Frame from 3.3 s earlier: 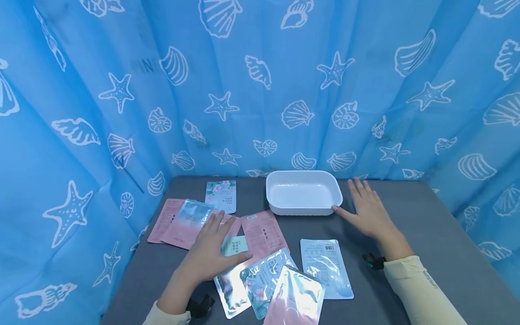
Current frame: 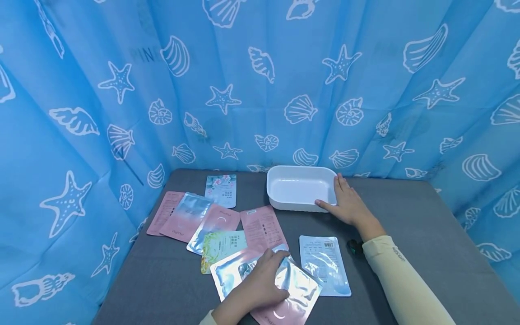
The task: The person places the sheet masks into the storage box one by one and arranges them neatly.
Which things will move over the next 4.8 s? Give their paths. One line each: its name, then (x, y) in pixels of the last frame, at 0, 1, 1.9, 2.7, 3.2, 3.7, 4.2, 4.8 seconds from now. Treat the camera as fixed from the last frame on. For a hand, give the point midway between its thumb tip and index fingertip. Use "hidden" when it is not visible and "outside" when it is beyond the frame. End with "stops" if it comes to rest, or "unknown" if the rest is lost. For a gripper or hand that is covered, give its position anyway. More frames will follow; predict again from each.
pink and silver sheet mask packet: (288, 296) (278, 285) (271, 256) (273, 219) (280, 191) (284, 180) (281, 177) (286, 182)
left hand: (294, 273) (283, 256) (272, 229) (272, 197) (275, 170) (277, 162) (273, 162) (275, 165)

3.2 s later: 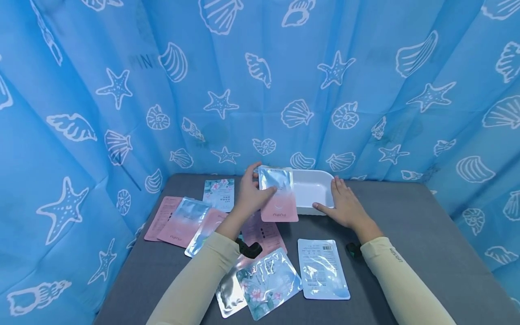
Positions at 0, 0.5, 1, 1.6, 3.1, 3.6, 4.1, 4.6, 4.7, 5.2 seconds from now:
pink and silver sheet mask packet: (278, 194) (282, 182) (279, 180) (284, 185) (296, 194) stops
left hand: (273, 173) (275, 165) (271, 165) (272, 169) (299, 224) (309, 237) (319, 249) (321, 254) (322, 255) (323, 260)

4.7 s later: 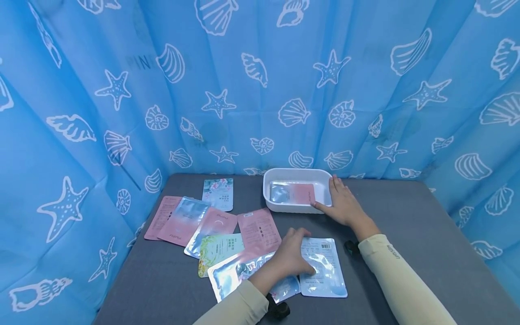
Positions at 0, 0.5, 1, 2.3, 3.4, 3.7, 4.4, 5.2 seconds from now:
pale blue sheet mask packet with barcode: (322, 266) (322, 266) (321, 262) (299, 242) (281, 216) (278, 206) (268, 189) (269, 189)
left hand: (319, 252) (320, 257) (321, 252) (302, 231) (281, 206) (277, 197) (265, 183) (264, 181)

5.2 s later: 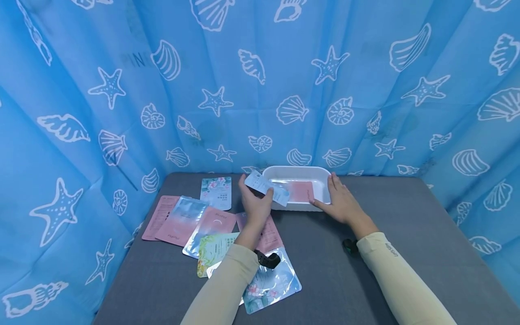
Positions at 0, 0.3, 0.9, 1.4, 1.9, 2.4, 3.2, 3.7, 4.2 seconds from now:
pale blue sheet mask packet with barcode: (268, 188) (273, 187) (277, 188) (279, 189) (287, 190) stops
left hand: (263, 180) (269, 182) (269, 185) (270, 185) (272, 186) (267, 190) (272, 236) (288, 251) (291, 261)

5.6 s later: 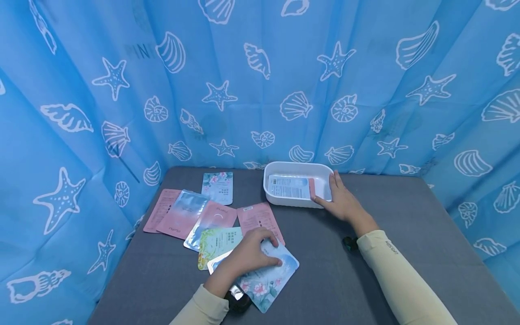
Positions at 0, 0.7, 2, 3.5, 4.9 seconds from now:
blue floral sheet mask packet: (266, 274) (267, 259) (269, 228) (272, 205) (269, 171)
left hand: (285, 255) (283, 240) (274, 212) (272, 189) (269, 165)

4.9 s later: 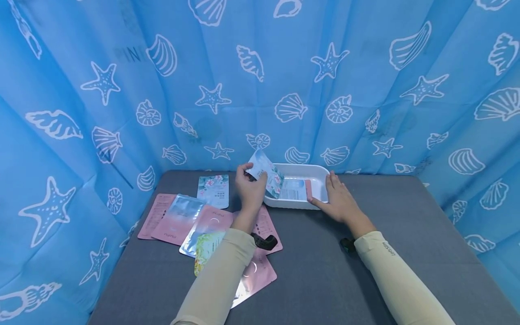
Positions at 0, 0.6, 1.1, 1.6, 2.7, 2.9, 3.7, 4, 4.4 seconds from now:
blue floral sheet mask packet: (265, 173) (266, 178) (286, 188) stops
left hand: (264, 167) (270, 177) (268, 178) (270, 182) (264, 225) (263, 235) (261, 251) (261, 252) (257, 258)

